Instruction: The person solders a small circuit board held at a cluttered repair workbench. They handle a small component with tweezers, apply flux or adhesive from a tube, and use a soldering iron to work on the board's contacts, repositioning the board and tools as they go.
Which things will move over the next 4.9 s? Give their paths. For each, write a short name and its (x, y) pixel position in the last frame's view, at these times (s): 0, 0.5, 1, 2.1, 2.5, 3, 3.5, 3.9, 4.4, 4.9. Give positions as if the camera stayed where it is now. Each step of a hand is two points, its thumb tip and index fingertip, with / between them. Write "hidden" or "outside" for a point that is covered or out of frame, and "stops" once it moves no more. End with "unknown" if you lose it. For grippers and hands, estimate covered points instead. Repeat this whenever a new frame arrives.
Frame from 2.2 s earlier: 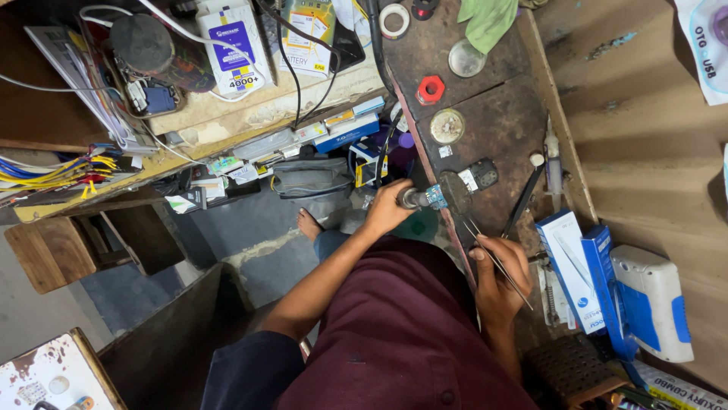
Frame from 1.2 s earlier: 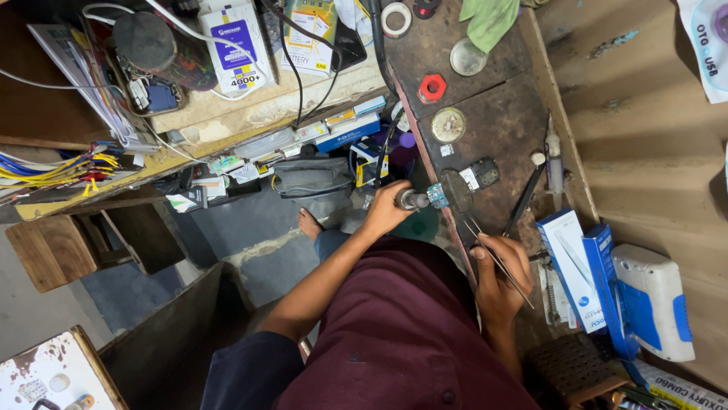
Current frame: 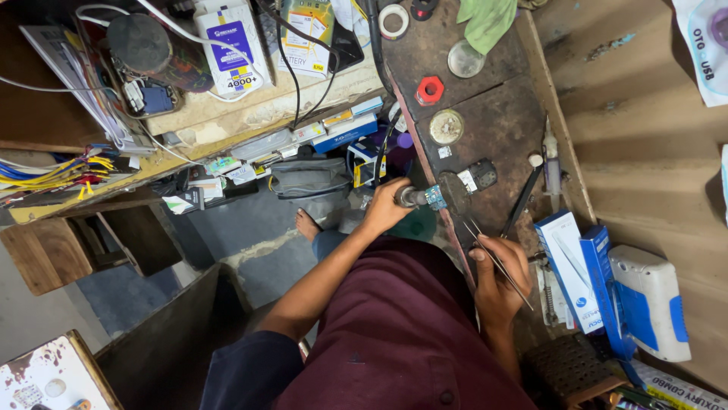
metal tweezers: (500, 266) (503, 266) (503, 266) (506, 268) (515, 268) (512, 291) (501, 293) (504, 291) (506, 276) (488, 248)
right hand: (478, 248)/(482, 238) (481, 248)/(484, 237) (481, 248)/(484, 237) (491, 252)/(494, 238) (499, 254)/(503, 245) (497, 272)/(505, 270) (485, 273)/(494, 271) (488, 273)/(496, 271) (489, 258)/(495, 255) (470, 233)/(476, 228)

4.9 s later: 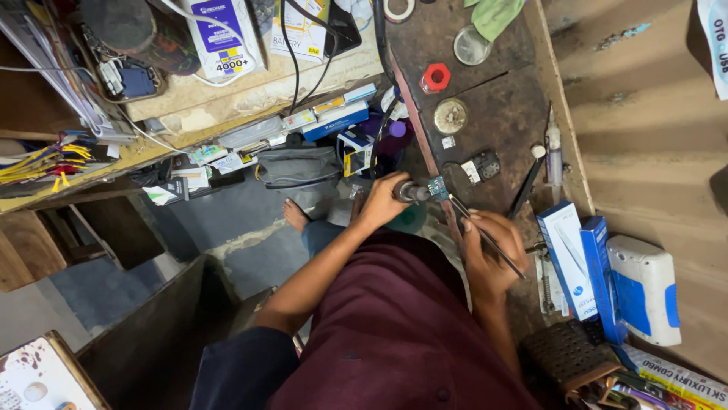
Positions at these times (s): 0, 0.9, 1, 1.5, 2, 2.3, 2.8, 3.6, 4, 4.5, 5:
metal tweezers: (487, 237) (482, 229) (481, 229) (473, 232) (470, 232) (470, 232) (473, 231) (472, 232) (463, 234) stops
right hand: (468, 222)/(476, 217) (459, 212)/(467, 207) (459, 213)/(466, 207) (450, 215)/(458, 210) (449, 213)/(458, 210) (448, 211)/(457, 209) (451, 210)/(460, 207) (449, 213)/(458, 210) (442, 214)/(449, 210) stops

